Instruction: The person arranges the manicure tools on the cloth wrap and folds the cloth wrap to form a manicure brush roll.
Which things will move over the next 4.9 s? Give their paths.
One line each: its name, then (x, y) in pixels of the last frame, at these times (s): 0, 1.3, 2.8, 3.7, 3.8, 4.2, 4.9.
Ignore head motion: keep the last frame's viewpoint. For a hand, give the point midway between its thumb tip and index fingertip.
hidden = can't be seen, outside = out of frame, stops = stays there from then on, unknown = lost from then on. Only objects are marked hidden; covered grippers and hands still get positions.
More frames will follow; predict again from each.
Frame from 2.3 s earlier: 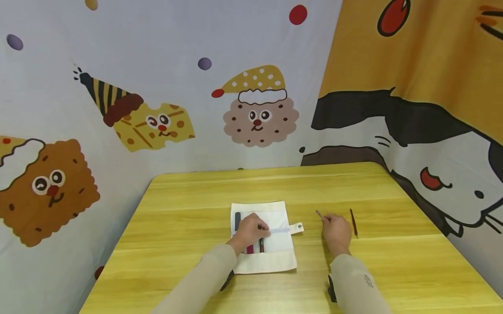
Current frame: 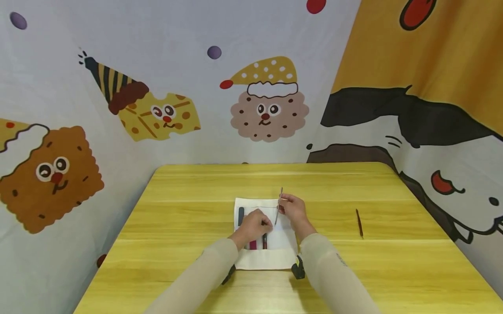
thin silver manicure tool: (279, 207) (274, 222) (276, 235) (276, 239) stops
left hand: (273, 230) (274, 229) (274, 229) (284, 228) (284, 230) stops
right hand: (281, 199) (276, 207) (275, 216) (321, 200) (330, 199) (366, 207) (364, 220)

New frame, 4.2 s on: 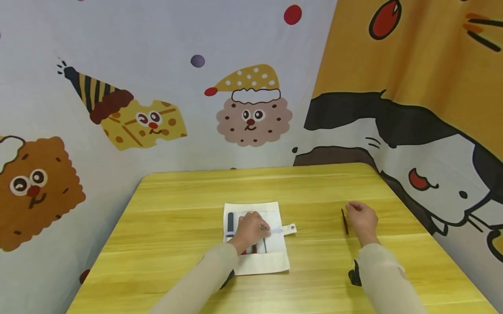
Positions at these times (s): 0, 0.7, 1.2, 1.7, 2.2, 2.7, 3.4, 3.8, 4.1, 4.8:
thin dark red nail brush: (345, 222) (345, 218) (343, 218) (344, 210) (323, 207) (301, 205) (277, 210) stops
right hand: (350, 206) (349, 218) (348, 219) (349, 214) (330, 198) (307, 194) (281, 199) (278, 201) stops

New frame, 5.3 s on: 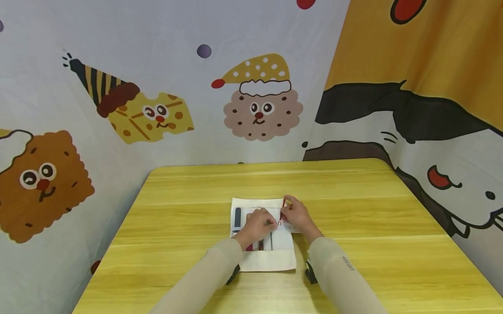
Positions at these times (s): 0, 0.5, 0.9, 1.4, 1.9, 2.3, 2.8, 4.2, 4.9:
thin silver manicure tool: (271, 240) (271, 240) (271, 240) (271, 240) (271, 240) (271, 240) (271, 240) (266, 225) (266, 224)
thin dark red nail brush: (282, 212) (280, 217) (278, 225) (278, 231) (279, 237) (278, 238) (278, 238) (271, 219) (271, 219)
left hand: (278, 228) (278, 228) (278, 228) (278, 228) (278, 228) (278, 225) (248, 198) (219, 219) (227, 212)
right hand: (284, 204) (282, 207) (280, 215) (279, 219) (280, 223) (289, 213) (305, 220) (288, 197) (301, 224)

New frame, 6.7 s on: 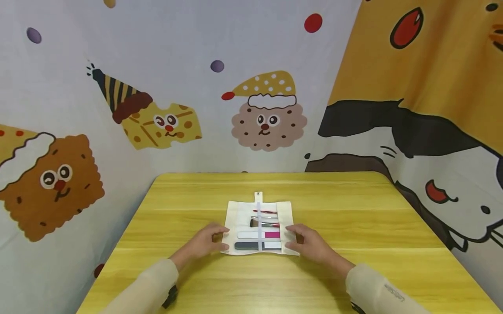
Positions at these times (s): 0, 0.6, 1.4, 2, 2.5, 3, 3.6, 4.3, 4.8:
white cloth tool wrap: (259, 227) (259, 225) (259, 218) (261, 218) (261, 217) (260, 226) (260, 223) stops
left hand: (230, 239) (233, 245) (228, 222) (241, 224) (243, 224) (241, 225) (238, 216) (257, 221) (257, 219)
right hand: (287, 237) (286, 244) (291, 213) (291, 212) (281, 226) (284, 223) (287, 216) (277, 210) (269, 209)

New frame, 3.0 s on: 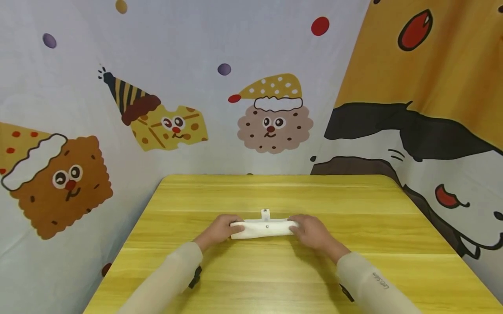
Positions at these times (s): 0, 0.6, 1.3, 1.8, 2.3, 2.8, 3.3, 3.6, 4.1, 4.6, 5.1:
left hand: (246, 227) (243, 217) (262, 223) (262, 221) (262, 222) (262, 221) stops
right hand: (290, 225) (293, 219) (283, 212) (274, 211) (273, 213) (271, 211) (269, 213) (269, 213) (270, 214) (269, 214) (267, 217)

